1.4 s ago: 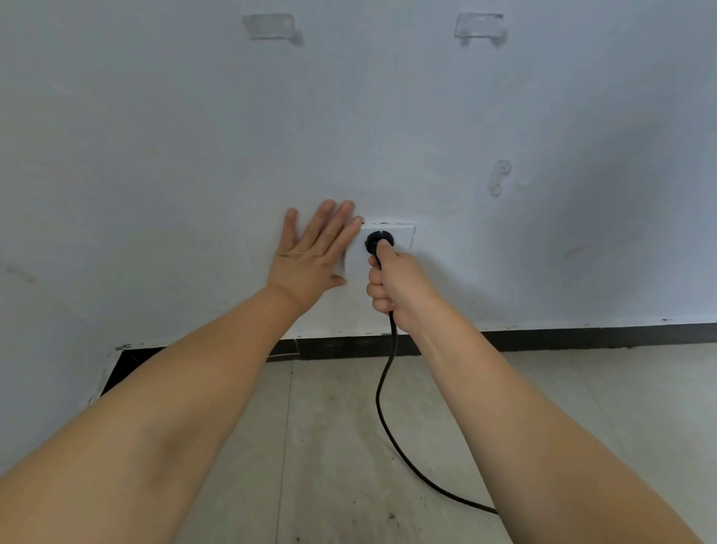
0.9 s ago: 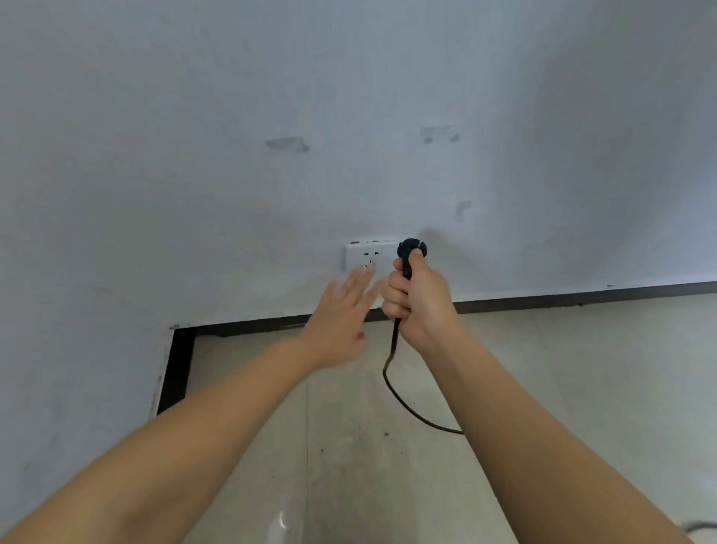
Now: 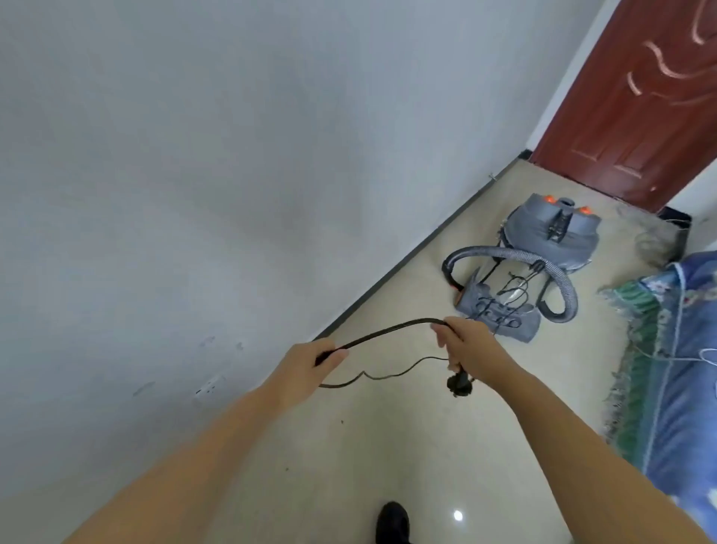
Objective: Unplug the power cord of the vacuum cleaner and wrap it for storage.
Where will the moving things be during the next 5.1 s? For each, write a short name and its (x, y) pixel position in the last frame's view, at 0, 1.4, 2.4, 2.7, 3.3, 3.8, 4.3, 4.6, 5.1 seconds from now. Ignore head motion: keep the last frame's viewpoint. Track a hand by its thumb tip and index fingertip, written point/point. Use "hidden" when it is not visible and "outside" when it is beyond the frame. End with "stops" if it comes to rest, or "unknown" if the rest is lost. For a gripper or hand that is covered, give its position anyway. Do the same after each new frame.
black power cord with plug: (431, 323) outside outside outside outside outside outside outside outside
left hand: (345, 348)/(333, 370) (659, 448)/(611, 448) (597, 375)/(582, 396) outside/(700, 471) (645, 364)/(626, 381) outside outside (662, 364)/(643, 390) outside
right hand: (433, 326)/(443, 347) outside outside outside outside outside outside outside outside

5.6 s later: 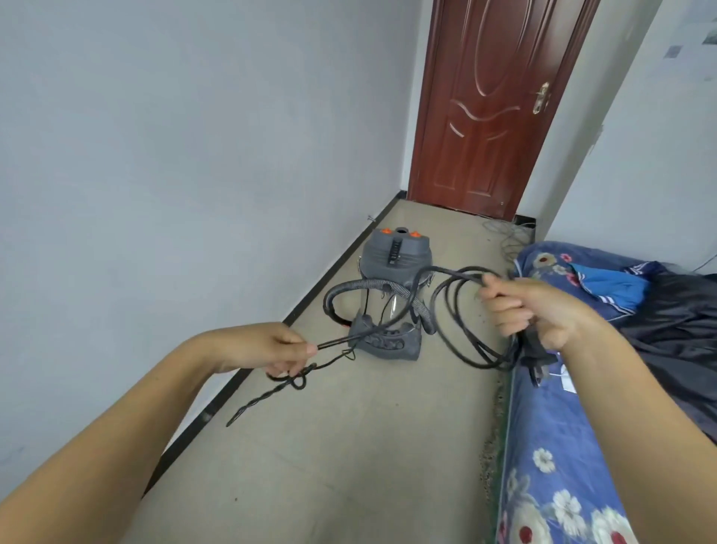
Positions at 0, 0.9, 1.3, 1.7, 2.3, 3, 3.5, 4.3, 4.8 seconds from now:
black power cord with plug: (476, 320) (406, 243) (425, 228) (442, 203) (418, 217) (417, 252) (410, 260) (396, 258) (398, 254)
left hand: (320, 346)/(289, 366) (400, 264)/(395, 270) (416, 226)/(407, 230) (443, 216)/(452, 183) (410, 213)/(411, 212) (398, 235)/(390, 241) (403, 252)/(393, 253) (388, 252)/(385, 253) (386, 253)/(382, 255)
right hand: (478, 279)/(499, 293) (389, 210)/(376, 227) (408, 225)/(416, 233) (432, 211)/(442, 203) (409, 214)/(416, 217) (420, 257)/(424, 252) (416, 263)/(417, 258) (403, 258)/(400, 255) (404, 247)/(405, 245)

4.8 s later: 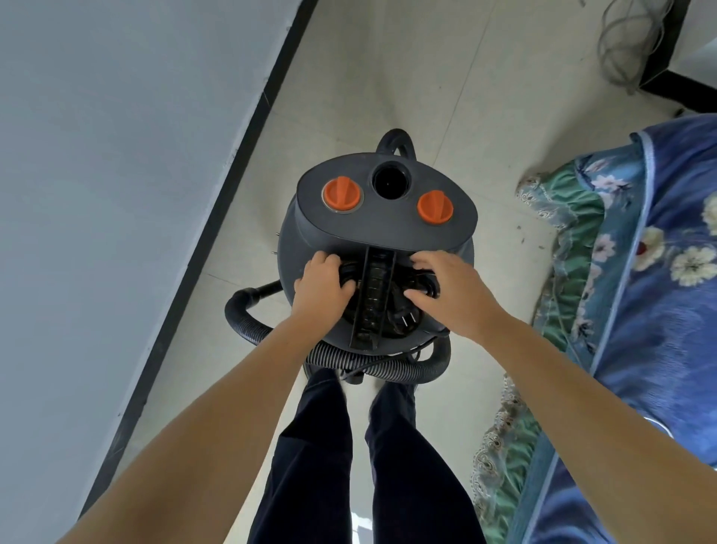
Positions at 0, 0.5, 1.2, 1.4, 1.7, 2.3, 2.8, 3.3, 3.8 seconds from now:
black power cord with plug: (387, 294) (365, 284) (394, 260) (410, 223) (443, 150) (551, 12) outside outside outside
gray vacuum cleaner with orange knobs: (378, 258) (360, 249) (366, 232) (381, 202) (414, 144) (508, 43) (616, 0) (707, 4) outside
left hand: (349, 278)/(341, 269) (318, 266)/(302, 252) (387, 240)/(384, 211) (403, 196)/(404, 171) (439, 115)/(447, 89) outside outside outside outside
right hand: (404, 290)/(409, 258) (396, 252)/(392, 212) (415, 222)/(411, 184) (433, 187)/(432, 148) (467, 114)/(476, 73) outside outside outside outside

